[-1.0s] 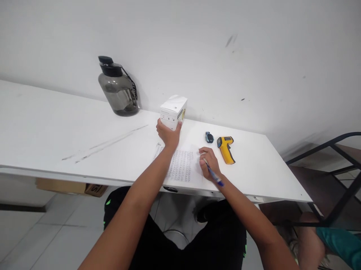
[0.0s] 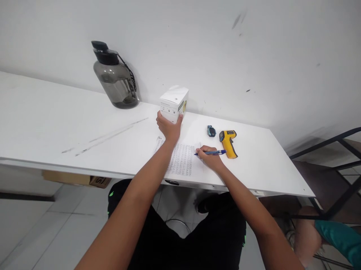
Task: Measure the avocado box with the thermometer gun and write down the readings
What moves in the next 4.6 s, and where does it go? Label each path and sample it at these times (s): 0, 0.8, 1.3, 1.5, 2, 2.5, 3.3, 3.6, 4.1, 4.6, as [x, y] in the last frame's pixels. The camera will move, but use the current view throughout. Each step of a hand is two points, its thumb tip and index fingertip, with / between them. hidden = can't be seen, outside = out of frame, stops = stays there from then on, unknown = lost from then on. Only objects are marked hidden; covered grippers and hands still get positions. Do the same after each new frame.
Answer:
blue pen: [211, 153] [212, 151] [212, 152] [215, 151] [214, 150] [211, 152] [211, 152] [212, 152] [215, 152] [200, 149]
right hand: [197, 149]/[200, 157] [199, 148]/[201, 155] [200, 147]/[202, 155] [199, 147]/[201, 154] [199, 147]/[201, 155] [198, 149]/[201, 157] [198, 149]/[199, 157] [198, 148]/[199, 156] [201, 146]/[200, 152] [207, 145]/[205, 137]

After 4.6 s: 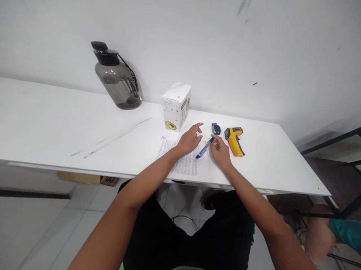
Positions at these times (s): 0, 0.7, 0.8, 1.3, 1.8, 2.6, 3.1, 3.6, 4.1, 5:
white avocado box: [177, 107] [177, 107] [177, 107] [176, 106] [180, 108] [198, 114] [198, 114] [199, 113] [199, 113] [184, 108]
blue pen: [205, 148] [205, 138] stops
yellow thermometer gun: [234, 140] [233, 135] [234, 135] [233, 119] [209, 131] [217, 128] [218, 128] [218, 128] [219, 128] [229, 123]
left hand: [201, 136]/[202, 124] [200, 132]/[201, 123] [199, 131]/[202, 123] [184, 120]/[156, 106] [181, 116]/[165, 105] [193, 127]/[180, 106] [194, 127]/[182, 107] [195, 128]/[182, 106] [195, 128]/[182, 106] [187, 120]/[169, 104]
right hand: [212, 144]/[210, 135] [227, 139]/[231, 133] [228, 141]/[237, 134] [228, 128]/[233, 122] [205, 140]/[207, 134] [211, 137]/[215, 138] [211, 138]/[215, 138] [211, 138]/[214, 138] [211, 138]/[215, 139] [218, 130]/[222, 128]

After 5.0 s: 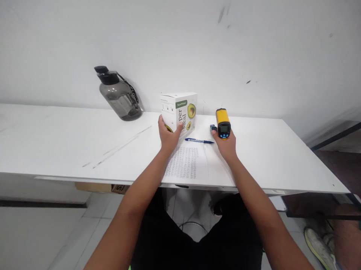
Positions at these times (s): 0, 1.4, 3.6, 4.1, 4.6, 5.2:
blue pen: [200, 141] [200, 141] [218, 155] [214, 150] stops
yellow thermometer gun: [223, 124] [221, 124] [234, 135] stops
right hand: [213, 132]/[218, 129] [213, 131]/[217, 128] [201, 148]/[199, 151] [199, 150]/[204, 158] stops

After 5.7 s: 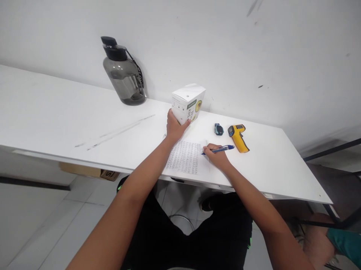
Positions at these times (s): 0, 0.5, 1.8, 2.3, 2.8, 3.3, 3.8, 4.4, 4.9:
white avocado box: [188, 104] [189, 104] [188, 105] [187, 106] [193, 107] [198, 108] [203, 112] stops
blue pen: [218, 150] [218, 150] [193, 141] [190, 132] stops
yellow thermometer gun: [238, 137] [238, 137] [238, 137] [236, 132] [248, 128] [224, 125] stops
right hand: [204, 147]/[208, 156] [204, 147]/[211, 155] [209, 145]/[203, 134] [230, 137]/[239, 133] [240, 128]/[245, 133] [218, 136]/[220, 132] stops

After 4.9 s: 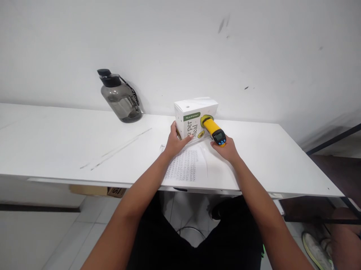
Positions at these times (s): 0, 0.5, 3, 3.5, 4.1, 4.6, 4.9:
white avocado box: [195, 121] [185, 116] [181, 117] stops
blue pen: [186, 140] [186, 140] [186, 140] [184, 143] [191, 152] [203, 156] [212, 152]
yellow thermometer gun: [215, 131] [225, 126] [230, 131] [228, 137] stops
left hand: [192, 137]/[179, 120] [187, 131]/[170, 117] [184, 132]/[168, 122] [184, 132]/[168, 121] unknown
right hand: [212, 143]/[212, 138] [217, 134]/[221, 130] [214, 136]/[213, 131] [190, 151]/[185, 141] [194, 152]/[189, 150] [200, 149]/[201, 147] [199, 146]/[196, 158]

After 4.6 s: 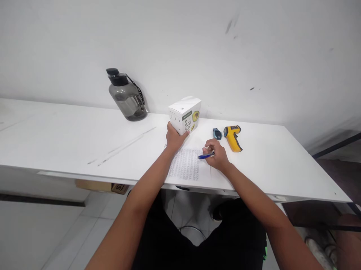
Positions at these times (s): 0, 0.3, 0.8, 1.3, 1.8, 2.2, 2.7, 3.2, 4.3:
blue pen: [207, 155] [216, 151] [213, 152] [212, 152] [212, 151] [212, 151] [212, 150] [212, 150] [197, 148]
right hand: [204, 149]/[205, 147] [203, 145]/[200, 157] [200, 152]/[203, 160] [200, 152]/[202, 160] [199, 152]/[202, 161] [200, 151]/[203, 160] [200, 151]/[203, 160] [200, 152]/[203, 161] [206, 146]/[202, 141]

